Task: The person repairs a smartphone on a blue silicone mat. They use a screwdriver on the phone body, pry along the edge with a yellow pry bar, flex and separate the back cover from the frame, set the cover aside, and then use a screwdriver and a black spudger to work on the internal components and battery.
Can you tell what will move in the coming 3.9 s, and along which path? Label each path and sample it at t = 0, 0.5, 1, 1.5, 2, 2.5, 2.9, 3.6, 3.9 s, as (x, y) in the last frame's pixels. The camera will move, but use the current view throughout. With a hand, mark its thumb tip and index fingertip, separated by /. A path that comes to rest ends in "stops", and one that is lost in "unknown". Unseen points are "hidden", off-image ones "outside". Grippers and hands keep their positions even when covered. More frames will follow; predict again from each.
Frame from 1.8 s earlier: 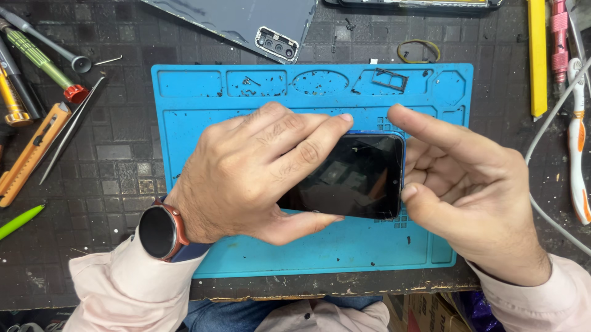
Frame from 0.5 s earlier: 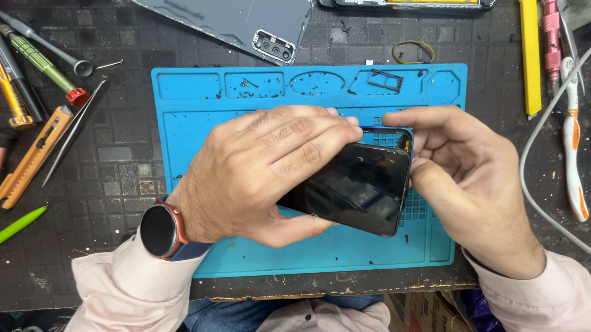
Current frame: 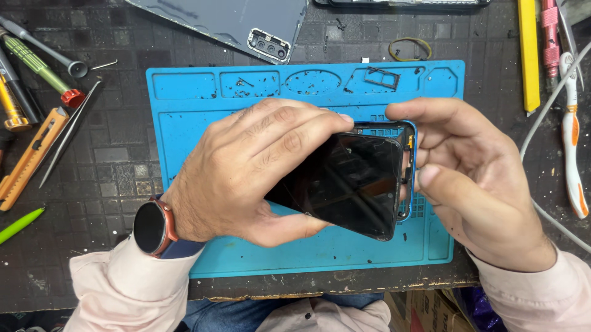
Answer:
smartphone body with black screen and exposed battery: (323, 180) (288, 140) (330, 175) (334, 175) (337, 180) (335, 184) (335, 182) (333, 178) (328, 182)
blue phone frame with silver plate: (369, 127) (321, 183) (343, 200) (336, 205) (338, 206) (334, 209) (332, 208) (327, 215) (338, 217)
left hand: (328, 213)/(343, 122) (276, 200)/(340, 111) (322, 167)/(387, 164) (327, 162)/(384, 181) (327, 158)/(383, 182) (326, 160)/(380, 184) (318, 155)/(385, 160) (309, 144)/(380, 167) (298, 136)/(376, 149)
right hand: (424, 172)/(399, 109) (420, 192)/(425, 105) (423, 150)/(430, 128) (381, 165)/(397, 148) (367, 174)/(370, 160) (378, 161)/(383, 155) (395, 148)/(403, 125) (379, 158)/(384, 132) (393, 152)/(392, 140)

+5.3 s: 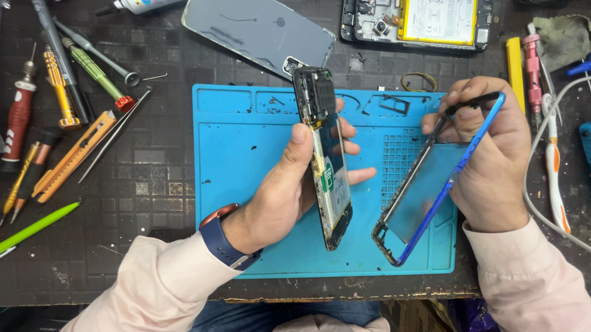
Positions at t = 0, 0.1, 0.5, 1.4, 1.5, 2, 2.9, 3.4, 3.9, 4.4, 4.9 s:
smartphone body with black screen and exposed battery: (326, 159) (325, 158) (328, 153) (326, 175) (329, 175) (348, 194) (364, 198) (360, 198) (357, 202) stops
blue phone frame with silver plate: (436, 180) (433, 177) (446, 184) (459, 147) (459, 141) (472, 120) (478, 84) (467, 67) (488, 73) (508, 74) (448, 74)
left hand: (295, 129)/(344, 102) (295, 129)/(346, 103) (292, 110)/(356, 103) (308, 191)/(354, 140) (309, 192)/(350, 153) (329, 195)/(352, 169) (350, 194)/(369, 171) (349, 194)/(364, 175) (350, 211)/(362, 178) (352, 228)/(361, 177) (351, 232)/(361, 178)
right hand: (466, 106)/(464, 104) (464, 105)/(463, 103) (469, 105)/(464, 103) (501, 77)/(499, 76) (503, 74)/(502, 74) (519, 73)/(523, 69) (549, 60)/(550, 57) (543, 60)/(546, 58) (571, 64)/(573, 61) (579, 66)/outside (536, 80)/(542, 72)

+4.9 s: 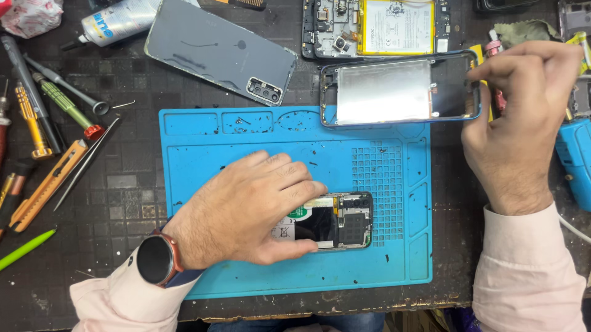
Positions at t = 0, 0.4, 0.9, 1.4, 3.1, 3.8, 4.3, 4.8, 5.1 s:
smartphone body with black screen and exposed battery: (307, 221) (306, 218) (307, 227) (307, 227) (307, 227) (299, 228) (296, 211) (306, 197) (315, 180)
blue phone frame with silver plate: (400, 89) (382, 104) (378, 101) stops
left hand: (311, 249)/(318, 196) (310, 247)/(317, 193) (339, 254)/(338, 224) outside outside (298, 156)/(295, 159) (295, 142)/(336, 165) (288, 175)/(321, 137) (317, 178)/(310, 132)
right hand: (487, 91)/(488, 83) (469, 102)/(455, 105) (446, 82)/(446, 90) (501, 24)/(512, 23) outside/(205, 316) (354, 239)/(328, 191) (328, 168)/(318, 176) (352, 182)/(361, 171) (346, 198)/(342, 192)

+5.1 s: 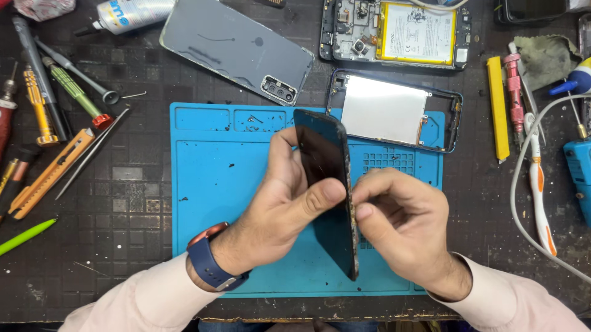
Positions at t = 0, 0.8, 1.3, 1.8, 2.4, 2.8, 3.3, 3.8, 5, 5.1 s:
smartphone body with black screen and exposed battery: (331, 189) (326, 186) (326, 185) (326, 185) (325, 183) (324, 184) (325, 184) (324, 184) (304, 205) (309, 210)
left hand: (332, 187)/(325, 138) (337, 176)/(328, 136) (338, 178)/(327, 136) (339, 178)/(327, 132) (339, 175)/(325, 134) (339, 175)/(325, 134) (338, 176)/(326, 132) (339, 176)/(327, 132) (281, 163)/(342, 154) (289, 167)/(346, 160)
right hand: (356, 208)/(353, 201) (362, 199)/(358, 196) (361, 197)/(360, 195) (361, 196)/(361, 194) (362, 191)/(359, 192) (360, 191)/(358, 192) (359, 192)/(358, 193) (360, 193)/(359, 192) (340, 207)/(349, 199) (340, 204)/(346, 196)

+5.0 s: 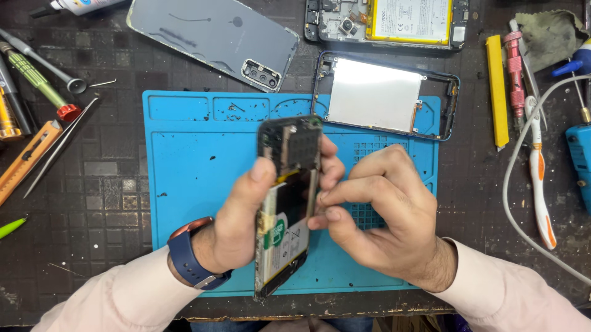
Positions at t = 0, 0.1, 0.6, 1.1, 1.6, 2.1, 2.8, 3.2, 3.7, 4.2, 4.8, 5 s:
smartphone body with black screen and exposed battery: (287, 203) (293, 208) (294, 204) (305, 215) (309, 218) (310, 218) (319, 210) (323, 209) (325, 209) (325, 208) (324, 211) (323, 213)
pink precision screwdriver: (516, 77) (516, 77) (516, 77) (516, 77) (516, 77) (516, 77) (515, 57) (523, 60) (516, 98) (397, 180) (356, 183) (349, 179)
left hand: (258, 159)/(328, 148) (269, 163)/(333, 154) (263, 158)/(330, 154) (285, 169)/(350, 177) (286, 169)/(348, 192) (288, 166)/(350, 192) (327, 193)/(361, 157) (334, 197)/(358, 153) (338, 190)/(359, 150) (342, 190)/(356, 154) (340, 189)/(352, 144) (339, 190)/(353, 146)
right hand: (327, 204)/(335, 195) (327, 201)/(333, 192) (310, 219)/(328, 172) (335, 187)/(337, 176) (342, 181)/(350, 176) (344, 182)/(351, 175) (532, 92)/(534, 85) (539, 91)/(541, 79) (479, 118)/(541, 97) (376, 181)/(445, 159) (362, 193)/(393, 177) (381, 189)/(382, 179)

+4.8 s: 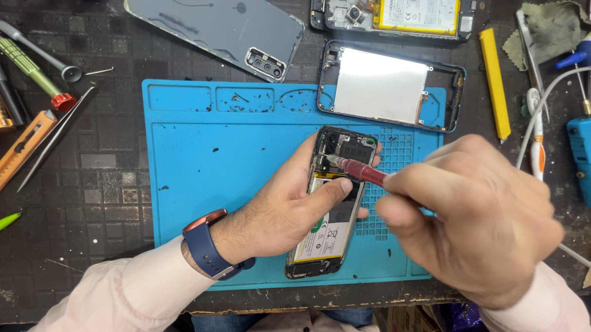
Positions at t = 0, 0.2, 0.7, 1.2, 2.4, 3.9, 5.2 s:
smartphone body with black screen and exposed battery: (331, 203) (329, 204) (329, 201) (328, 199) (324, 200) (321, 192) (309, 190)
pink precision screwdriver: (371, 174) (364, 170) (363, 160) (346, 152) (386, 170) (417, 105) (398, 74)
left hand: (346, 181)/(358, 136) (345, 181)/(359, 138) (343, 180)/(355, 133) (342, 175)/(350, 125) (339, 176)/(349, 135) (309, 146)/(295, 110) (261, 114)/(288, 131)
right hand: (373, 184)/(405, 168) (391, 180)/(395, 170) (391, 170)/(395, 154) (387, 164)/(376, 134) (373, 194)/(378, 127) (418, 119)/(441, 76) (401, 84)/(426, 41)

